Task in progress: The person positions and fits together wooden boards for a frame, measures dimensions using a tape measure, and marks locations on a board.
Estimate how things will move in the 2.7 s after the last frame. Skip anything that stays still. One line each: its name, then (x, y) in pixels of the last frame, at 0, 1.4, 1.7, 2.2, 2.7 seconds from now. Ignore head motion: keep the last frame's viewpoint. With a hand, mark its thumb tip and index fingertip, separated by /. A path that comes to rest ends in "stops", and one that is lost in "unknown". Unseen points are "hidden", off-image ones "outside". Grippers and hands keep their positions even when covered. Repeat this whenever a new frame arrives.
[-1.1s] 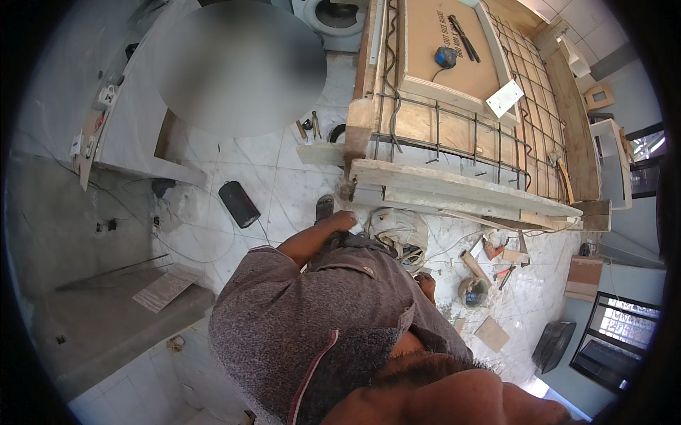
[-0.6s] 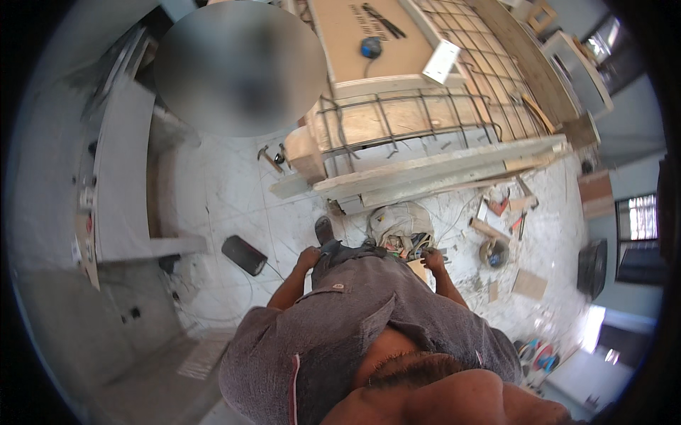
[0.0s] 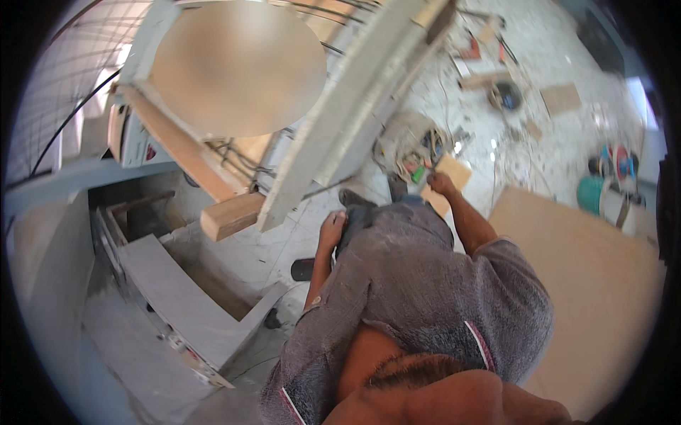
thin metal hand tool: (432, 175) (444, 129) (430, 8) outside outside
left hand: (342, 213)/(346, 216) (336, 187)/(350, 183) (291, 190)/(312, 184) (263, 171)/(259, 174) (261, 172)/(260, 175)
right hand: (427, 179)/(430, 181) (442, 127)/(442, 124) (433, 15)/(433, 4) outside outside

